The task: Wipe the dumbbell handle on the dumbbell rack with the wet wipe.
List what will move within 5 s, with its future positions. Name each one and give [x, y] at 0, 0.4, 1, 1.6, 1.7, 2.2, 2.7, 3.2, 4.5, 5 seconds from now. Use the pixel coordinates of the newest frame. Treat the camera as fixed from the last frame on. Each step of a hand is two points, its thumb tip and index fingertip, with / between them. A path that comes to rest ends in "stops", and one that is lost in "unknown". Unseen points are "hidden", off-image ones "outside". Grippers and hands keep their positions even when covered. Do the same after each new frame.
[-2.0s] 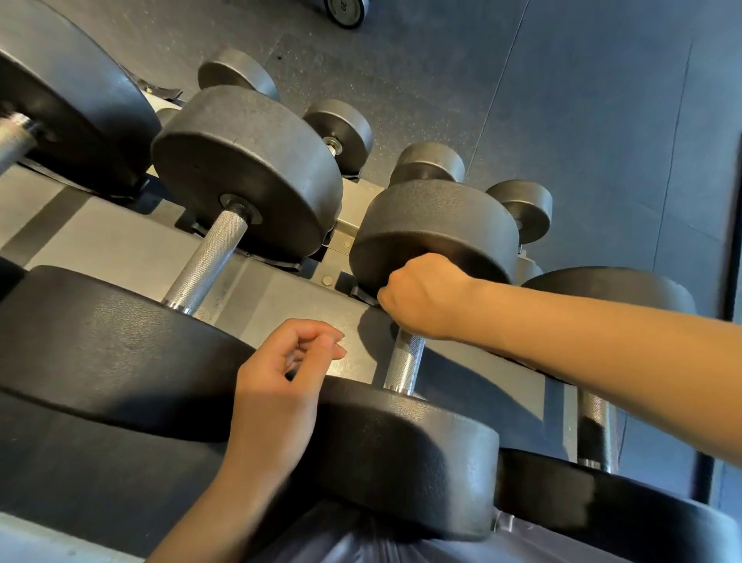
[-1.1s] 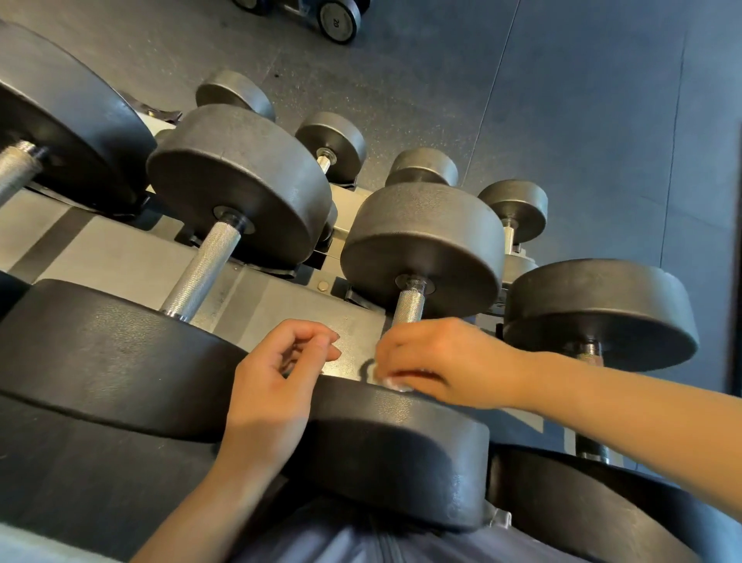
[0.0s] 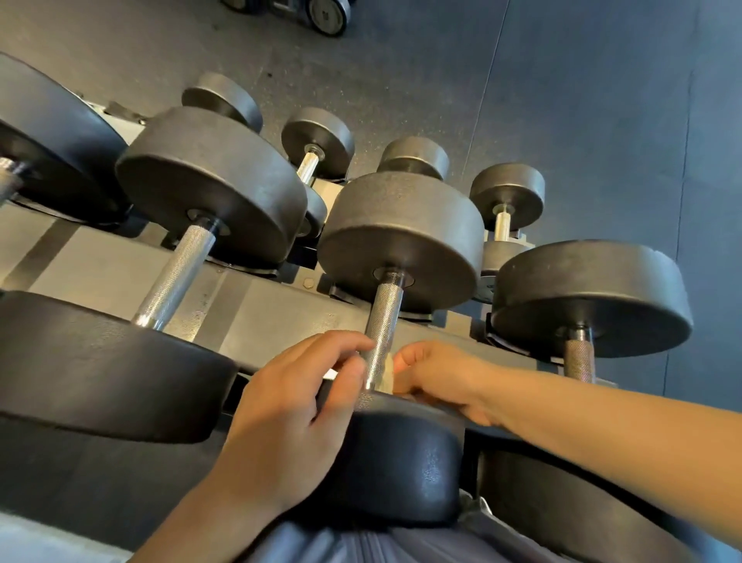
white wet wipe: [387, 374] [405, 316] [324, 294] [332, 313] [338, 328] [315, 294] [347, 311] [261, 265] [174, 243] [154, 230]
left hand: [363, 356]/[380, 351] [412, 331]/[414, 288] [256, 253]/[273, 252] [242, 239]/[252, 243] [300, 237]/[294, 245] [277, 242]/[270, 246] [289, 268]/[290, 219] [247, 258]/[237, 251] [134, 207]/[155, 210] [139, 195]/[153, 187]
right hand: [392, 395]/[391, 389] [392, 287]/[392, 314] [390, 317]/[396, 321] [395, 329]/[405, 310] [361, 304]/[354, 278] [344, 302]/[342, 314] [341, 301]/[338, 303] [268, 277]/[274, 267] [157, 223]/[158, 222] [140, 208]/[158, 211]

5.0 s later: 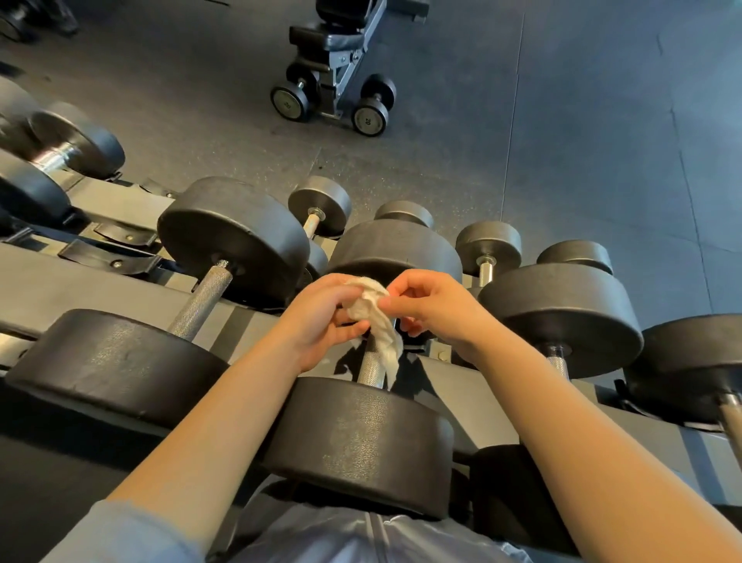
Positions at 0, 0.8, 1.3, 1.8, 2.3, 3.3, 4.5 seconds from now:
white wet wipe: [378, 319] [380, 322] [379, 307] [369, 308] [364, 312] [356, 316] [373, 317]
left hand: [365, 291]/[372, 284] [369, 306]/[373, 305] [359, 315]/[363, 303] [347, 280]/[359, 263] [357, 319]/[353, 257] [363, 335]/[357, 261] [354, 324]/[358, 297]
right hand: [378, 302]/[381, 303] [387, 312]/[388, 314] [392, 286]/[392, 287] [377, 298]/[375, 276] [388, 301]/[384, 282] [368, 303]/[358, 292] [387, 317]/[368, 299]

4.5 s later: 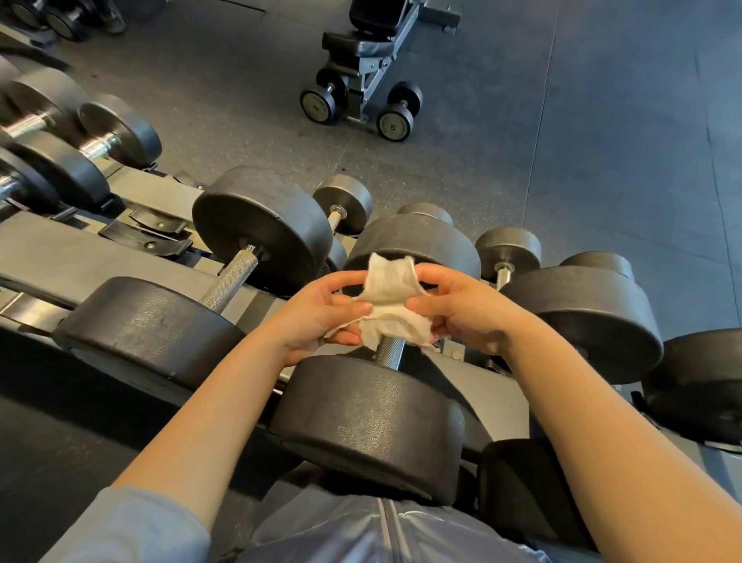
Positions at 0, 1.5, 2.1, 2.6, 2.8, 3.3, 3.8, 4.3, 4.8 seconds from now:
white wet wipe: [391, 305] [386, 267] [379, 307] [380, 308] [378, 320] [369, 360] [413, 382] [404, 398] [399, 401]
left hand: [372, 310]/[377, 286] [361, 300]/[362, 273] [338, 322]/[357, 329] [352, 345]/[367, 355] [342, 338]/[362, 357] [341, 337]/[361, 353] [340, 337]/[360, 353] stops
right hand: [405, 305]/[387, 287] [407, 280]/[389, 256] [424, 338]/[391, 313] [406, 330]/[393, 320] [388, 382]/[366, 385] [403, 384]/[368, 383] [426, 382]/[395, 387] [404, 408]/[385, 407] [392, 406]/[391, 425]

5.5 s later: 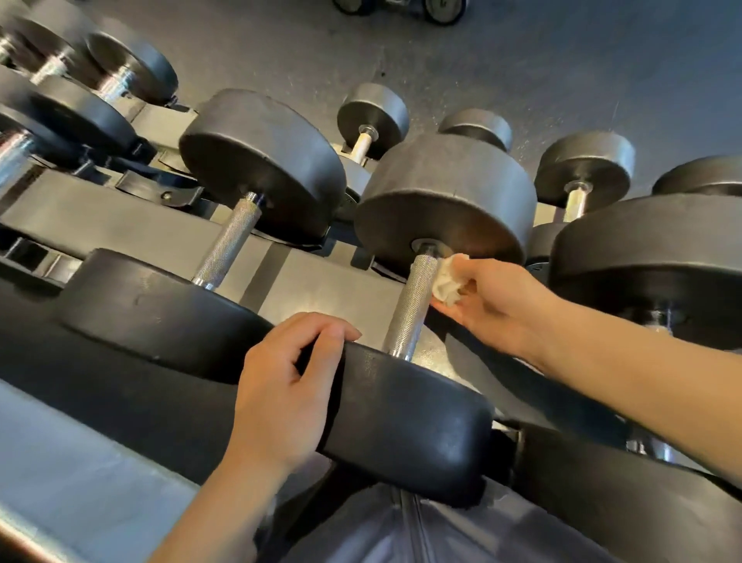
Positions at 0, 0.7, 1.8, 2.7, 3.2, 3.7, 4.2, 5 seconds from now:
white wet wipe: [449, 280] [423, 236] hidden [444, 266] [423, 261] [402, 256] [424, 249] [401, 278]
left hand: [335, 326]/[365, 339] [360, 320]/[374, 354] [349, 318]/[366, 353] [364, 311]/[335, 362] [368, 308]/[324, 360] [358, 300]/[316, 353] [340, 302]/[347, 341] [384, 306]/[386, 336]
right hand: [444, 266]/[435, 262] [421, 279]/[402, 244] [394, 273]/[396, 266] [454, 266]/[441, 247] [392, 273]/[393, 262] [415, 287]/[385, 265] [456, 292]/[424, 267] [405, 309]/[395, 295]

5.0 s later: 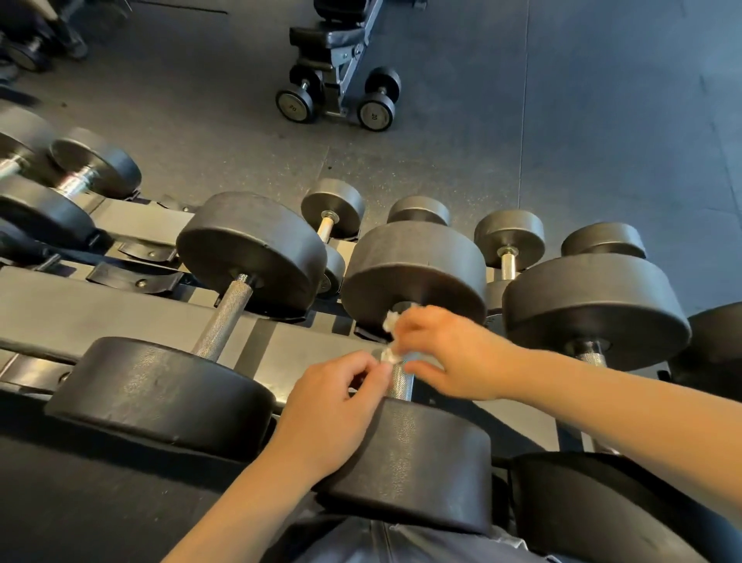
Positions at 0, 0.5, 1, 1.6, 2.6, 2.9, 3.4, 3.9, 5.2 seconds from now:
white wet wipe: [391, 338] [393, 328] [394, 319] [416, 339] [427, 326] [425, 328] [402, 395] hidden [391, 311]
left hand: [389, 361]/[392, 388] [354, 366]/[369, 388] [357, 366]/[373, 391] [359, 368]/[366, 397] [361, 371]/[371, 401] [360, 371]/[372, 401] [367, 367]/[373, 392] [336, 364]/[347, 355] [358, 356]/[370, 363]
right hand: [399, 364]/[387, 354] [393, 339]/[376, 329] [411, 339]/[401, 331] [415, 347]/[415, 340] [418, 324]/[417, 319] [415, 330]/[408, 326] [405, 402]/[412, 397] [378, 350]/[374, 350] [418, 348]/[398, 319]

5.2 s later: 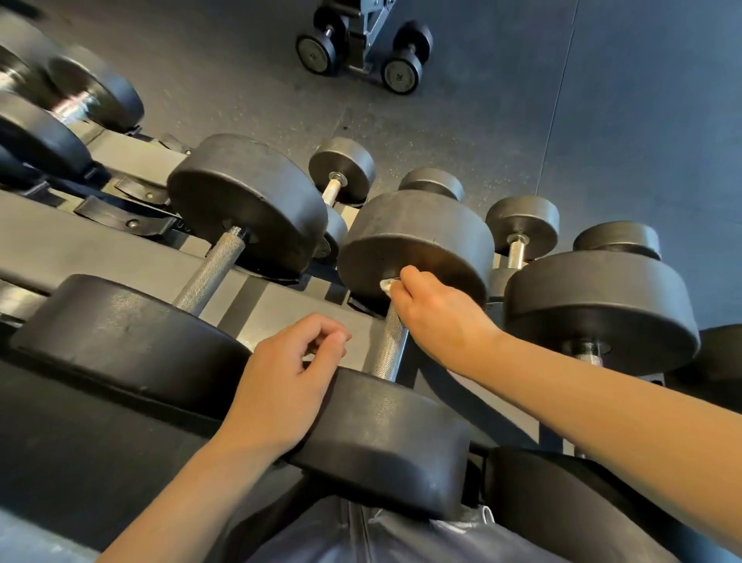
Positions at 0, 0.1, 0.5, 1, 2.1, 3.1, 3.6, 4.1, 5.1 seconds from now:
white wet wipe: [388, 286] [394, 288] [386, 290] hidden [407, 306] [407, 309] [390, 357] [387, 377] [400, 296]
left hand: [346, 329]/[358, 338] [342, 332]/[354, 338] [337, 328]/[349, 338] [357, 343]/[377, 344] [365, 328]/[373, 308] [372, 333]/[375, 358] [356, 330]/[358, 342] [352, 317]/[359, 346] [332, 310]/[342, 333]
right hand: [411, 327]/[394, 295] [415, 327]/[393, 291] [403, 317]/[383, 309] [395, 383]/[372, 378] [408, 302]/[387, 303] [400, 307]/[388, 317] [386, 352]/[388, 369] [371, 381]/[377, 396] [415, 310]/[413, 306]

